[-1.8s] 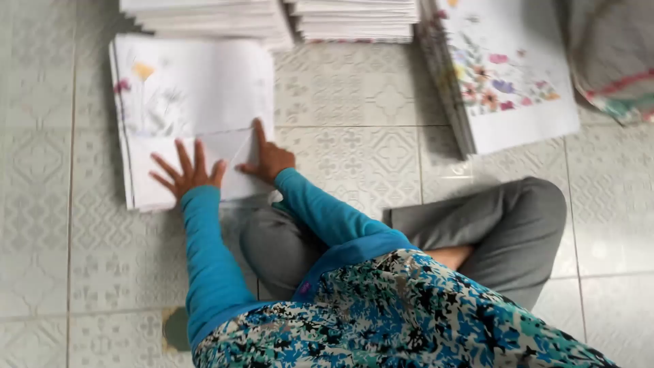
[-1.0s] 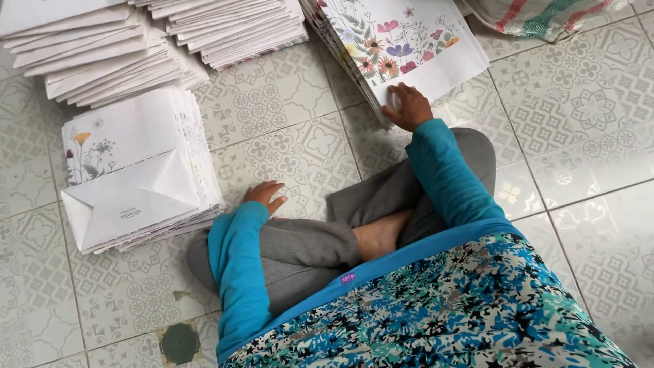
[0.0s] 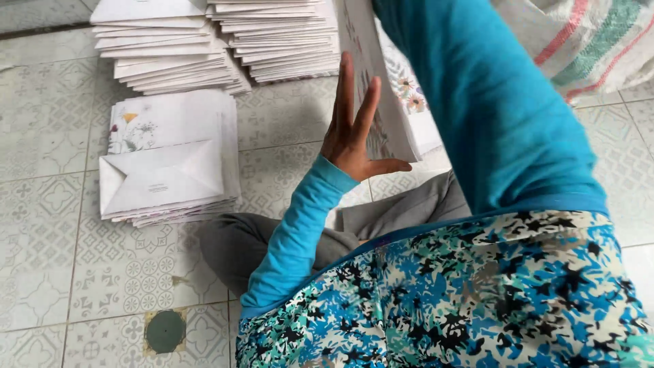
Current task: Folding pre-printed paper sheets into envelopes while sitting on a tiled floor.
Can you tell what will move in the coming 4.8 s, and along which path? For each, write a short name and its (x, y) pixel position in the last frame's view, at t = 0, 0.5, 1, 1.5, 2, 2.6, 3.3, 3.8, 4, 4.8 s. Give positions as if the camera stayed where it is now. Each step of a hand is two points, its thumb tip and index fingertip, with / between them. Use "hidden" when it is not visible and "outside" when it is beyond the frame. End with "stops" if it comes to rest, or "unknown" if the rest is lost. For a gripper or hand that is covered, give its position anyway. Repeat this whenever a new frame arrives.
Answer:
floral-printed white paper bag: (376, 87) (325, 85) (328, 90) (330, 88) (335, 79) (336, 88) (342, 111) (339, 109) (344, 107) (332, 107)
left hand: (417, 173)/(378, 87) (386, 151)/(360, 90) (382, 153)/(342, 89) (378, 151)/(328, 86) (358, 145)/(329, 104) (314, 141)/(314, 130) (311, 130)/(304, 110) (299, 129)/(311, 97) (317, 155)/(314, 121) (321, 168)/(319, 126)

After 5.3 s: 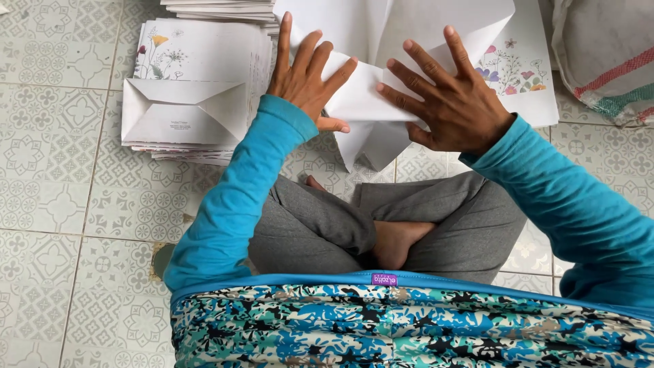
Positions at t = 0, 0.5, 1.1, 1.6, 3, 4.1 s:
floral-printed white paper bag: (378, 70) (379, 62) (375, 54) (380, 46) (383, 34) (371, 31)
left hand: (347, 128)/(354, 55) (342, 118)/(349, 84) (341, 104)/(334, 102) (345, 95)/(346, 105) (382, 96)/(394, 95) (380, 89)/(390, 89)
right hand: (406, 125)/(378, 86) (398, 116)/(380, 81) (394, 101)/(385, 76) (371, 103)/(361, 82) (435, 65)/(416, 38) (408, 33)/(397, 11)

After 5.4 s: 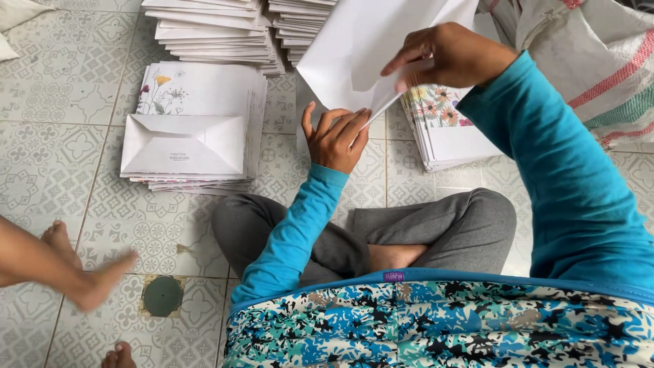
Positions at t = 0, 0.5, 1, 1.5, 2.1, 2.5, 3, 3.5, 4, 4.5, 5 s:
floral-printed white paper bag: (363, 61) (352, 62) (355, 60) (379, 79) (405, 123) (401, 140) (407, 93) (395, 86) (382, 103) (390, 96) (389, 96)
left hand: (363, 122)/(368, 112) (359, 131)/(361, 124) (362, 127)/(363, 123) (319, 79)/(319, 84) (350, 105)/(346, 98) (357, 103)/(357, 97) (354, 98)/(345, 46) (362, 131)/(357, 119) (337, 127)/(331, 110) (339, 113)/(357, 90) (351, 155)/(375, 94)
right hand: (400, 87)/(387, 72) (398, 95)/(396, 80) (382, 114)/(377, 102) (426, 127)/(415, 110) (388, 85)/(383, 69) (377, 89)/(377, 84) (428, 8)/(426, 4) (394, 128)/(368, 59) (415, 132)/(414, 126) (431, 108)/(413, 73) (403, 159)/(378, 96)

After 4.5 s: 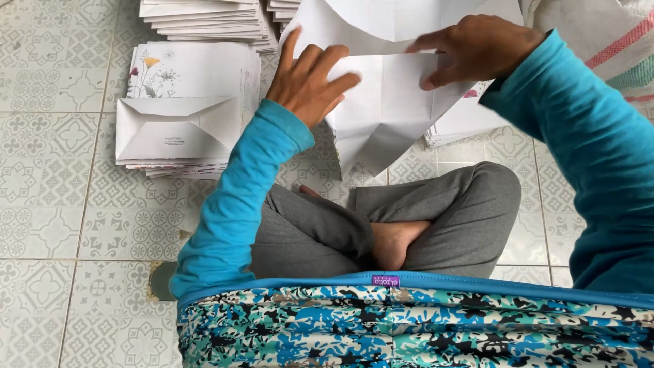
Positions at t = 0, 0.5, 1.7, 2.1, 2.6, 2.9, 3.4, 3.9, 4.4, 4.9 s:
floral-printed white paper bag: (388, 74) (387, 74) (390, 72) (389, 72) (392, 71) (387, 73) (379, 68) (372, 57) (377, 59) (393, 109)
left hand: (334, 94)/(352, 68) (348, 140)/(371, 73) (358, 126)/(358, 123) (355, 121)/(350, 122) (377, 126)/(378, 132) (375, 135)/(379, 133) (394, 147)/(390, 133) (389, 132)/(391, 120) (356, 110)/(337, 83) (338, 88)/(340, 91)
right hand: (433, 85)/(413, 47) (403, 142)/(375, 75) (394, 126)/(393, 120) (400, 129)/(397, 125) (406, 144)/(396, 120) (441, 113)/(413, 89) (423, 112)/(415, 93) (409, 122)/(411, 101) (429, 103)/(424, 93) (390, 65)/(378, 28)

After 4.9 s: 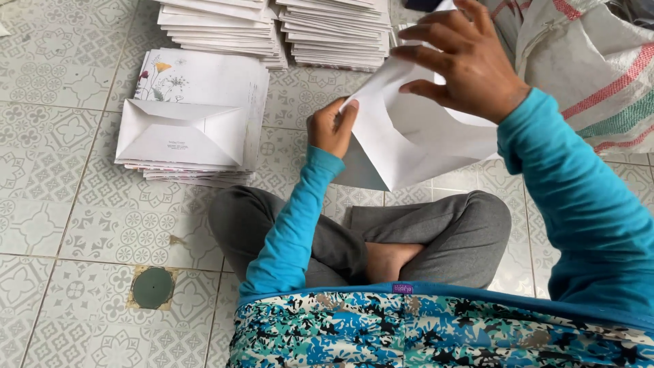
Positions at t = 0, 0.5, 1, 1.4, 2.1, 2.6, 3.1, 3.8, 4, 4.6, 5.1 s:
floral-printed white paper bag: (404, 128) (395, 146) (392, 131) (367, 115) (359, 167) (362, 171) (363, 174) (359, 186) (360, 189) (359, 189) (355, 188)
left hand: (354, 105)/(354, 108) (361, 108)/(361, 102) (346, 83)/(345, 75) (315, 153)/(320, 141) (311, 197)/(318, 186) (329, 185)/(320, 190) (333, 181)/(319, 177) (319, 218)/(331, 207) (327, 202)/(316, 193) (341, 205)/(335, 187) (340, 205)/(332, 188)
right hand: (404, 88)/(397, 54) (393, 90)/(393, 79) (432, 73)/(427, 44) (415, 158)/(411, 130) (399, 197)/(400, 187) (399, 203)/(398, 191) (398, 200)/(394, 186) (397, 209)/(392, 198) (389, 197)/(402, 188) (378, 202)/(390, 184) (385, 205)/(395, 191)

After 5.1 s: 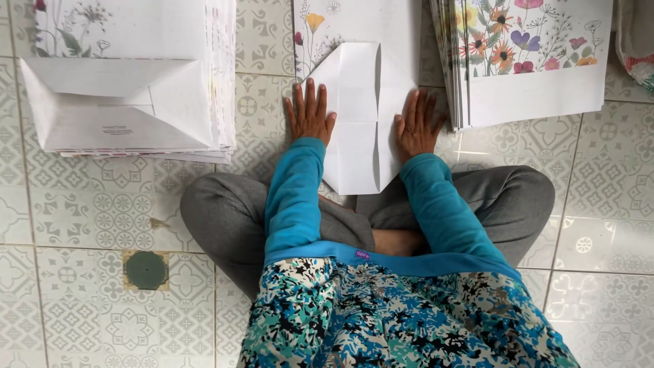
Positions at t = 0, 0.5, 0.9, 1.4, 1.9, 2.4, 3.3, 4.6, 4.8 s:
floral-printed white paper bag: (356, 87) (353, 78) (358, 92) (363, 80) (356, 80) (357, 80) (343, 59) (351, 81) (346, 83)
left hand: (335, 112)/(323, 87) (339, 112)/(321, 84) (311, 89)/(306, 72) (329, 111)/(333, 89) (335, 120)/(332, 90) (327, 143)/(332, 90) (325, 133)/(332, 107) (307, 142)/(322, 111) (293, 128)/(286, 98)
right hand: (396, 114)/(412, 91) (344, 115)/(345, 84) (396, 93)/(396, 49) (387, 104)/(379, 84) (381, 134)/(385, 104) (389, 157)/(377, 144) (332, 135)/(336, 108) (312, 149)/(338, 114) (312, 143)/(330, 108)

